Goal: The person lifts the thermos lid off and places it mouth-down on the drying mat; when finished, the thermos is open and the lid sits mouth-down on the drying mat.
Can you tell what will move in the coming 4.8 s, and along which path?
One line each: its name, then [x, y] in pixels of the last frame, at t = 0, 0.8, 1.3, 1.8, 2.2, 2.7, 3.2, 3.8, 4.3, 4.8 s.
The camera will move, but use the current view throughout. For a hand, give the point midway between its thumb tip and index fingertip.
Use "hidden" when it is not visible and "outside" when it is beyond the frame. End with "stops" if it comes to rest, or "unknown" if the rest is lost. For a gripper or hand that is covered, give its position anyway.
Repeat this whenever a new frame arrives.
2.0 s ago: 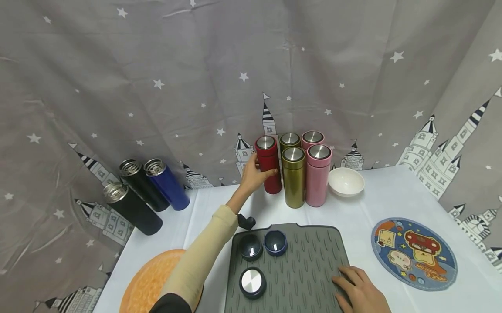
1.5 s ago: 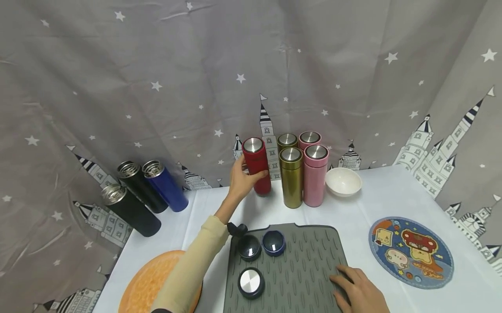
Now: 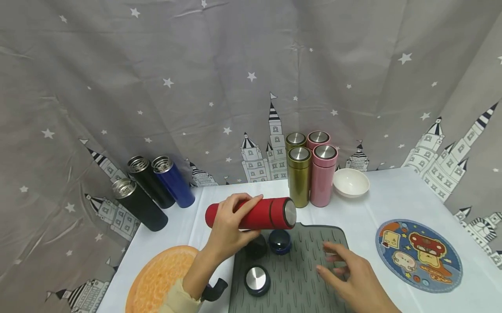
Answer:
red thermos body: [239, 215] [248, 231] [243, 240] [238, 242] [236, 243] [230, 239] [190, 232] [168, 212] [168, 202] [165, 201]
red thermos lid: [283, 213] [299, 238] [289, 240] [291, 244] [284, 242] [292, 242] [294, 264] [292, 275] [289, 276] [288, 281]
left hand: [252, 212] [263, 231] [256, 236] [254, 240] [251, 240] [227, 236] [186, 225] [158, 206] [157, 196] [152, 194]
right hand: [306, 255] [281, 228] [273, 240] [271, 237] [268, 242] [279, 243] [280, 267] [279, 277] [276, 277] [275, 282]

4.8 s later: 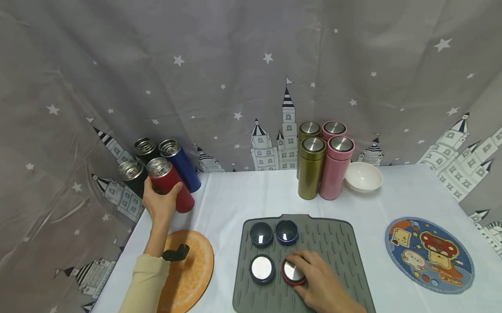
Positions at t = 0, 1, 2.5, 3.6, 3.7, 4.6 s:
gold thermos body: [310, 177] [310, 177] [310, 177] [306, 186] [306, 188] [282, 200]
gold thermos lid: [313, 147] [313, 147] [313, 147] [304, 164] [304, 168] [332, 214]
left hand: [159, 177] [168, 199] [290, 164] [297, 169] [296, 172] [300, 205]
right hand: [281, 272] [286, 272] [331, 290] [330, 289] [330, 290] [324, 208]

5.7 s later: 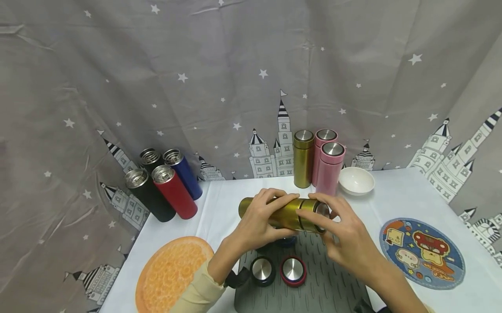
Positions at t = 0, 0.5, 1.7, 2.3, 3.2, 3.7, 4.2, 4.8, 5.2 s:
gold thermos body: [271, 211] [264, 212] [258, 219] [255, 226] [249, 218] [240, 207] [214, 193] [204, 175] [207, 174]
gold thermos lid: [314, 216] [311, 220] [299, 224] [297, 229] [303, 221] [319, 219] [315, 233] [312, 239] [313, 239]
left hand: [288, 213] [284, 217] [274, 221] [271, 229] [265, 218] [239, 205] [206, 184] [192, 164] [195, 164]
right hand: [303, 219] [298, 208] [289, 231] [284, 233] [284, 221] [305, 220] [301, 233] [298, 239] [299, 238]

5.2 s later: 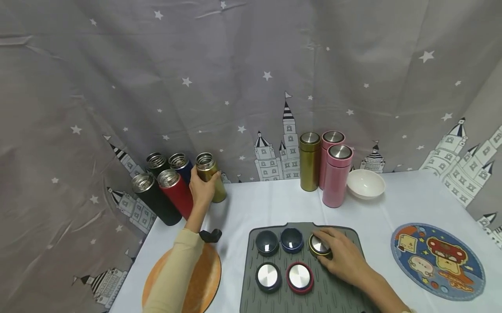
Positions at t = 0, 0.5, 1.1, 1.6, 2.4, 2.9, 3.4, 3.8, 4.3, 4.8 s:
gold thermos body: [310, 169] [310, 169] [310, 169] [310, 169] [310, 169] [308, 169] [304, 176] [287, 183] [275, 205] [273, 215]
gold thermos lid: [310, 140] [310, 140] [310, 140] [310, 140] [310, 140] [308, 141] [314, 149] [303, 160] [318, 205] [324, 222]
left hand: [201, 167] [198, 166] [201, 169] [224, 179] [284, 159] [298, 155] [298, 160] [284, 171] [290, 204] [291, 218]
right hand: [306, 243] [305, 243] [305, 243] [305, 242] [323, 260] [334, 259] [333, 249] [331, 234] [317, 202] [304, 211]

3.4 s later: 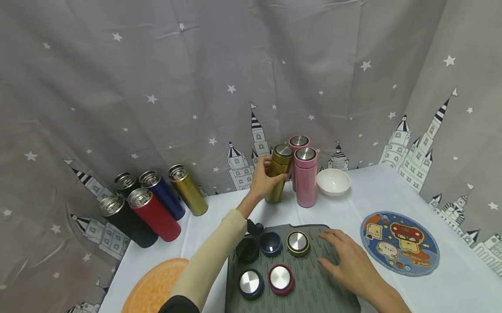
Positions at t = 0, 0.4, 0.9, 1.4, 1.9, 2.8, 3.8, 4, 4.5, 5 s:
gold thermos body: [276, 180] [259, 189] [249, 211] [247, 221] [245, 231] [241, 238] [228, 280] [227, 283] [221, 295] [223, 300]
gold thermos lid: [282, 154] [271, 164] [287, 205] [292, 219] [287, 225] [278, 233] [266, 274] [268, 276] [262, 289] [272, 296]
left hand: [269, 166] [256, 177] [263, 209] [264, 221] [260, 230] [254, 236] [242, 272] [239, 274] [234, 288] [226, 297]
right hand: [308, 247] [304, 233] [287, 203] [275, 213] [270, 219] [263, 236] [258, 279] [261, 284] [248, 307] outside

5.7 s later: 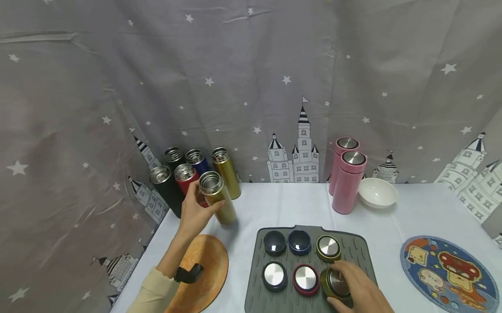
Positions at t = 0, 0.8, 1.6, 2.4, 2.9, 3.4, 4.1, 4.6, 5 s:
pink thermos: [348, 183] [348, 183] [348, 183] [348, 183] [348, 183] [346, 186] [343, 192] [305, 206] [294, 217]
left hand: [207, 192] [206, 181] [207, 180] [209, 200] [210, 215] [215, 223] [237, 224] [268, 213] [280, 220]
right hand: [317, 282] [318, 278] [317, 283] [320, 273] [342, 192] [338, 159] [337, 168] [306, 189] [297, 202]

